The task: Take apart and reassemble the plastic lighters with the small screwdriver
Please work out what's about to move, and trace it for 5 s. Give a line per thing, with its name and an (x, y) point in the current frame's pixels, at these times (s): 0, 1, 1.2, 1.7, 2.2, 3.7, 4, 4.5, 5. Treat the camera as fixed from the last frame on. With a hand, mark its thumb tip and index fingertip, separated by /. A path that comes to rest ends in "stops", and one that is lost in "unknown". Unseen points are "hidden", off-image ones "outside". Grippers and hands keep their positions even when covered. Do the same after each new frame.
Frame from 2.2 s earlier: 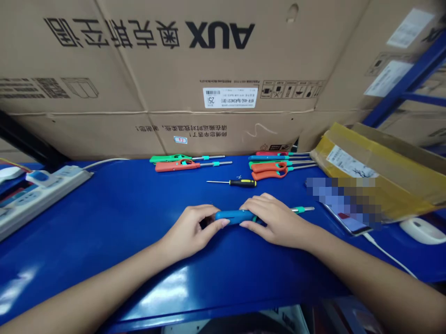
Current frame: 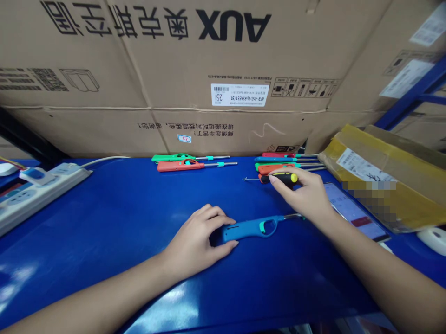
black and yellow screwdriver: (273, 178) (269, 192) (268, 194) (269, 197) (269, 199) (264, 200) (263, 203) (270, 204) (267, 225)
tiny silver screw: (245, 179) (226, 212) (226, 213) (228, 217) (229, 219) (226, 221) (228, 225) (228, 226) (231, 249)
left hand: (236, 242)/(238, 226) (229, 217)/(229, 216) (229, 218)/(230, 219) (229, 220)/(232, 222) (230, 223)/(233, 224) (228, 224)/(231, 224) (229, 228)/(228, 229) (237, 241)/(232, 219) (251, 266)/(245, 241)
right hand: (272, 177)/(269, 177) (275, 178)/(271, 188) (275, 179)/(269, 189) (275, 184)/(271, 192) (275, 186)/(269, 193) (264, 193)/(268, 185) (262, 200)/(266, 190) (274, 197)/(273, 187) (271, 228)/(266, 193)

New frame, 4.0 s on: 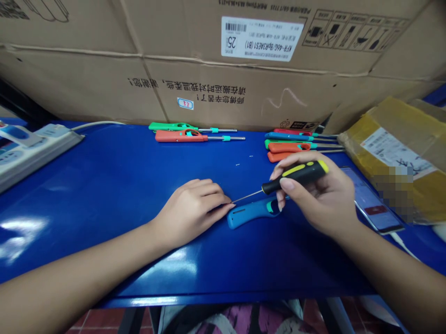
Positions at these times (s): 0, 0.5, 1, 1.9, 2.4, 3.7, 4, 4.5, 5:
blue plastic lighter: (262, 209) (262, 208) (267, 215) (260, 217) (248, 225) (260, 217) (258, 217) (263, 217) (249, 221)
black and yellow screwdriver: (282, 182) (293, 183) (299, 207) (287, 204) (281, 221) (285, 206) (286, 203) (278, 200) (287, 204)
tiny silver screw: (232, 203) (235, 205) (242, 234) hidden hidden hidden hidden hidden hidden
left hand: (233, 206)/(231, 207) (240, 220)/(236, 197) (254, 245)/(248, 220) (254, 242)/(248, 218) (250, 235)/(247, 218) stops
right hand: (279, 178)/(284, 167) (297, 175)/(297, 162) (292, 212)/(295, 168) (269, 213)/(290, 152) (259, 234)/(245, 191) (277, 213)/(262, 167) (272, 211)/(261, 164) (273, 211)/(258, 161) (268, 212)/(257, 174)

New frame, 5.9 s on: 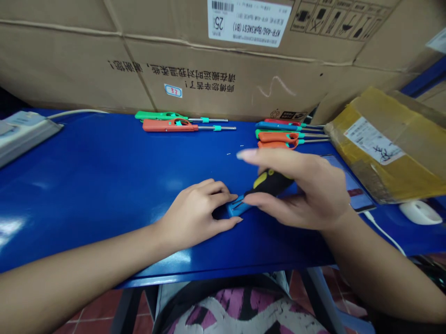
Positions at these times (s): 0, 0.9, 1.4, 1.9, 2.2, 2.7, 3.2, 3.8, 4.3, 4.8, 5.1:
blue plastic lighter: (239, 205) (253, 202) (237, 211) (253, 200) (253, 201) (237, 207) (254, 202) (237, 211) (251, 203) (232, 208) (233, 210)
black and yellow screwdriver: (265, 184) (261, 180) (267, 182) (255, 179) (254, 179) (264, 184) (267, 181) (265, 185) (259, 180) (254, 201) (254, 198)
right hand: (250, 197)/(240, 157) (265, 187)/(244, 139) (246, 195)/(240, 153) (262, 190)/(231, 157) (262, 190)/(238, 156) (259, 188)/(240, 164) (268, 198)/(243, 141) (241, 197)/(238, 153) (258, 192)/(236, 153) (240, 218)/(226, 182) (251, 209)/(231, 182)

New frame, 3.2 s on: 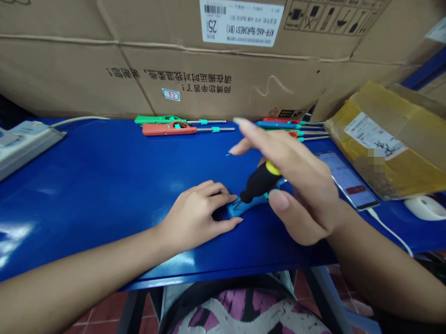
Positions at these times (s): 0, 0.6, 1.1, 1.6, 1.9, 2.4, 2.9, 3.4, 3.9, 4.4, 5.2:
blue plastic lighter: (254, 202) (236, 212) (250, 203) (231, 209) (233, 211) (261, 196) (262, 195) (262, 197) (266, 198) (262, 196) (243, 205)
black and yellow screwdriver: (259, 183) (260, 186) (252, 181) (249, 202) (248, 200) (245, 191) (246, 195) (256, 190) (250, 196) (244, 194) (251, 147)
left hand: (239, 217)/(237, 202) (238, 216)/(235, 203) (239, 215)/(237, 201) (239, 214)/(236, 201) (239, 215)/(236, 202) (236, 213)/(235, 202) (237, 213)/(235, 203) (236, 215)/(236, 201) (238, 214)/(238, 201) (236, 214)/(236, 202) (232, 227)/(232, 195)
right hand: (261, 199)/(235, 143) (236, 199)/(232, 155) (252, 193)/(228, 155) (235, 220)/(220, 185) (245, 211)/(224, 184) (244, 209)/(224, 178) (249, 201)/(226, 182) (238, 209)/(236, 184) (241, 210)/(227, 185) (237, 209)/(224, 186) (262, 150)/(271, 140)

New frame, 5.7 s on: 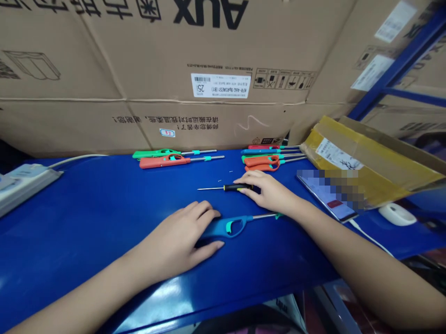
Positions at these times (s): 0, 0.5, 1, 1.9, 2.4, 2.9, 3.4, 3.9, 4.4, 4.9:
blue plastic lighter: (224, 227) (207, 195) (204, 195) (218, 216) (215, 204) (250, 154) (267, 151) (266, 155) stops
orange lighter body: (170, 161) (170, 161) (170, 161) (170, 161) (170, 161) (170, 161) (170, 161) (176, 160) (166, 164) (156, 161)
left hand: (218, 238)/(221, 221) (201, 205)/(204, 192) (198, 204)/(203, 191) (209, 225)/(216, 211) (206, 212)/(212, 199) (249, 160)/(250, 153) (267, 155)/(266, 145) (174, 164)/(168, 154) (166, 170)/(159, 170) (150, 175)/(144, 173)
right hand: (240, 191)/(232, 184) (263, 187)/(257, 178) (265, 186)/(261, 184) (241, 209)/(238, 206) (236, 203)/(232, 195) (237, 198)/(229, 190) (244, 189)/(240, 185) (250, 187)/(244, 184) (249, 187)/(243, 183) (246, 185)/(244, 173)

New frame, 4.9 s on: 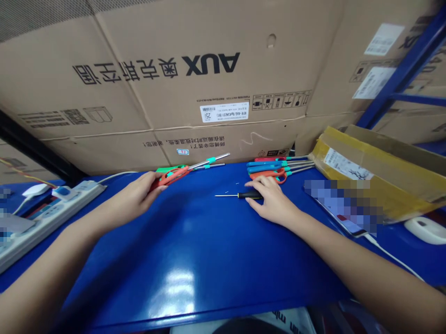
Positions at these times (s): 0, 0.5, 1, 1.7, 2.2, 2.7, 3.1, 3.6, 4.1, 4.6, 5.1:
orange lighter body: (173, 176) (233, 228) (230, 237) (228, 238) (231, 238) (231, 239) (230, 239) (232, 234) (233, 234) (233, 240) (232, 241)
teal lighter trigger: hidden hidden (243, 232) (244, 231) (245, 215) stops
clear lighter fuel tank: hidden hidden (217, 237) (217, 237) (217, 237) (218, 235) (218, 224) (218, 225) (223, 220) stops
metal lighter nozzle tube with wires: hidden hidden (265, 231) hidden hidden hidden hidden (269, 222) (268, 212) (265, 210) (279, 201)
left hand: (167, 188)/(163, 186) (229, 235)/(228, 231) (215, 214)/(219, 210) (225, 243)/(226, 234) (227, 248)/(223, 234) (224, 238)/(222, 237) (221, 226)/(222, 222) (223, 233)/(220, 226) (225, 240)/(224, 227) (225, 235)/(224, 224) (219, 221)/(221, 219)
right hand: (249, 196)/(246, 185) (248, 241)/(245, 224) (242, 210)/(247, 212) (237, 239)/(240, 232) (241, 219)/(243, 217) (238, 235)/(239, 231) (238, 226)/(242, 230) (262, 227)/(265, 228) (262, 216)/(262, 219) (261, 216)/(256, 213) (242, 217)/(243, 218)

